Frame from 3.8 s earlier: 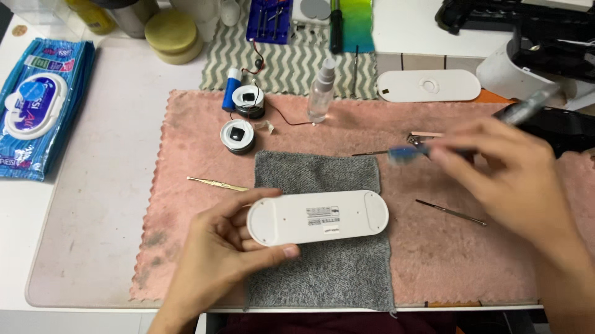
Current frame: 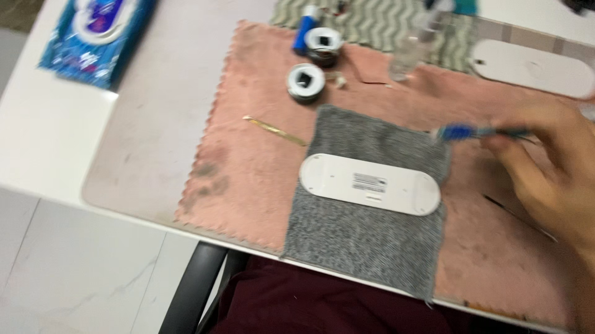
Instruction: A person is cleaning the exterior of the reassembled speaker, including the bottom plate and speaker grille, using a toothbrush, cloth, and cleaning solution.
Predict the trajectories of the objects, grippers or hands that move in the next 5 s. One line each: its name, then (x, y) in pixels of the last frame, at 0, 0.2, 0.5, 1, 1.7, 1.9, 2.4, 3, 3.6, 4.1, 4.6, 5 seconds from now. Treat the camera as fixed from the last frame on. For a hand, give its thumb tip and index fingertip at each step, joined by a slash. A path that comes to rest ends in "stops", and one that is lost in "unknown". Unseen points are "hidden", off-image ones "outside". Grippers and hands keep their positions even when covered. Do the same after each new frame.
blue and gray toothbrush: (521, 132) (470, 148) (399, 144) (387, 123) (384, 129) (387, 127) (391, 129) (396, 132) (403, 115) (400, 116) (403, 142) (420, 143)
right hand: (493, 135)/(500, 120) (442, 164)/(426, 148) (353, 179)/(347, 173) (344, 152)/(341, 150) (336, 156)/(333, 158) (337, 151)/(331, 154) (338, 152)/(334, 155) (346, 164)/(342, 157) (351, 162)/(344, 156) (348, 166)/(341, 156) (359, 162)/(349, 158) (395, 160)/(387, 152)

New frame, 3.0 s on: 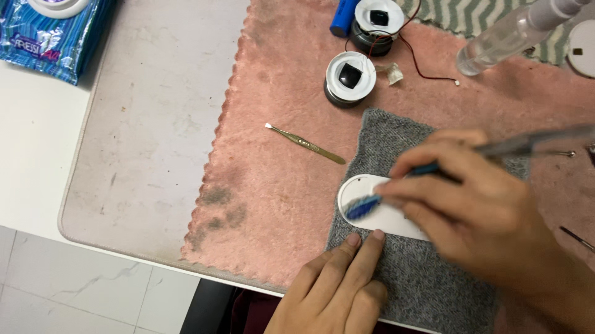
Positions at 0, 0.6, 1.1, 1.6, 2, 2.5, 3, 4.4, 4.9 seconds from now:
white oval speaker bottom plate with label: (395, 213) (395, 213) (395, 213) (395, 213) (395, 213) (395, 213) (395, 213) (415, 215) (409, 211)
blue and gray toothbrush: (470, 158) (482, 133) (479, 135) (481, 174) (482, 158) (497, 153) (511, 147) (478, 130) (474, 171)
left hand: (380, 284)/(373, 291) (408, 304)/(422, 314) (375, 302)/(402, 331) (242, 278)/(239, 268) (222, 256)/(236, 262) (213, 249)/(233, 255) (222, 251)/(240, 264) (388, 303)/(375, 235) (398, 307)/(379, 240)
right hand: (391, 191)/(387, 183) (398, 187)/(390, 180) (394, 194)/(386, 182) (411, 190)/(397, 185) (444, 175)/(434, 164) unknown

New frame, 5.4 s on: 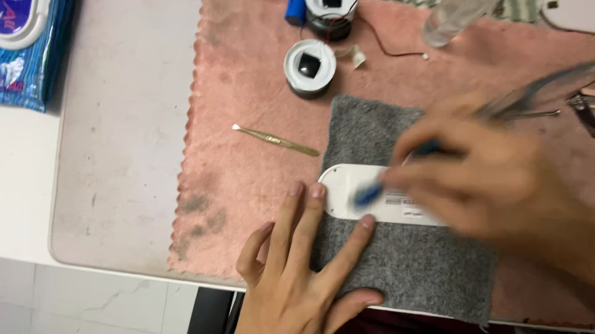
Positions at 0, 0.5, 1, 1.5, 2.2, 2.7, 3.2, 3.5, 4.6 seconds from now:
white oval speaker bottom plate with label: (398, 197) (408, 199) stops
blue and gray toothbrush: (470, 125) (482, 128) (499, 108) (507, 94) (471, 91) (513, 95) (530, 107) (532, 119) (534, 128)
left hand: (387, 294)/(369, 214) (391, 300)/(372, 219) (392, 296)/(372, 219) (389, 293)/(369, 219) (387, 288)/(368, 217) (386, 287)/(368, 217) (386, 284)/(368, 217) stops
right hand: (396, 184)/(381, 178) (405, 180)/(399, 174) (415, 166)/(407, 158) (428, 167)/(417, 152) (394, 157)/(387, 149) (436, 156)/(421, 147) (450, 170)/(435, 157) (450, 183)/(440, 175) (466, 196)/(461, 193)

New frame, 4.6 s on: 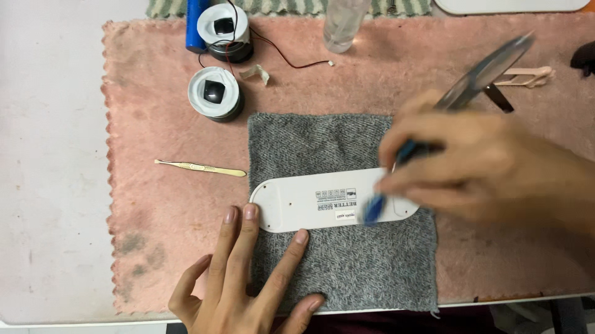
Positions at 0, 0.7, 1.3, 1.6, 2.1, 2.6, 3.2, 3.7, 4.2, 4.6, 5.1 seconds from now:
blue and gray toothbrush: (435, 118) (464, 98) (466, 109) (487, 96) (508, 97) (532, 125) (513, 148) (511, 128) (511, 109) (511, 106) (527, 112)
left hand: (321, 288)/(300, 224) (325, 284)/(302, 226) (324, 283)/(301, 226) (323, 283)/(301, 227) (328, 283)/(295, 221) (352, 221)/(342, 177) (349, 218)/(337, 171) (353, 220)/(336, 172) stops
right hand: (389, 191)/(384, 190) (411, 176)/(399, 173) (426, 193)/(415, 187) (434, 168)/(422, 161) (445, 171)/(431, 161) (447, 182)/(442, 173) (436, 200)/(422, 197) (436, 177)/(425, 170) (432, 179)/(423, 165) (432, 166)/(425, 162) (444, 177)/(440, 167)

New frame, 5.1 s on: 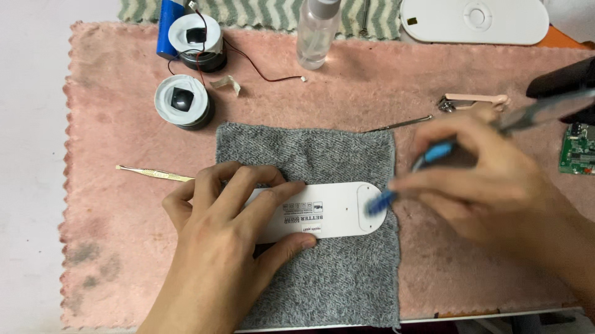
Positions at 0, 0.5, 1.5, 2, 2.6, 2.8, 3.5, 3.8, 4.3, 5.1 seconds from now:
blue and gray toothbrush: (478, 135) (465, 158) (475, 124) (454, 143) (447, 138) (459, 115) (453, 118) (448, 125) (445, 112) (459, 106)
right hand: (405, 193)/(401, 184) (408, 203)/(383, 211) (406, 191)/(396, 179) (394, 195)/(383, 193) (386, 196)/(373, 191) (393, 167)/(378, 164) (396, 176)/(380, 171) (390, 188)/(378, 184) (387, 176)/(373, 171) (392, 171)/(383, 163)

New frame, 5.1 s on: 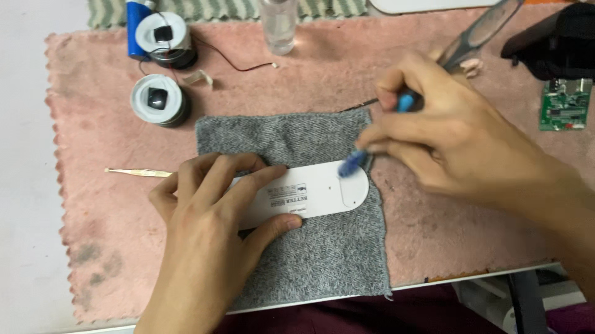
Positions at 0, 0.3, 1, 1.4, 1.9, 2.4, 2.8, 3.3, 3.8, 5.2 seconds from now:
blue and gray toothbrush: (430, 76) (451, 83) (423, 93) (416, 98) (416, 75) (417, 79) (409, 84) (424, 77) (417, 95) (241, 105)
left hand: (299, 217)/(282, 168) (301, 217)/(283, 167) (301, 216)/(284, 165) (302, 217)/(283, 167) (301, 220)/(282, 170) (300, 219)/(283, 171) (300, 217)/(283, 168) (301, 217)/(285, 183) (293, 239)/(291, 209) (306, 247)/(300, 209)
right hand: (372, 148)/(362, 141) (382, 152)/(371, 146) (373, 154)/(357, 159) (375, 166)/(356, 163) (367, 151)/(356, 148) (374, 159)/(365, 152) (365, 147)/(351, 152) (376, 158)/(365, 151) (377, 165)/(360, 167) (232, 167)/(218, 177)

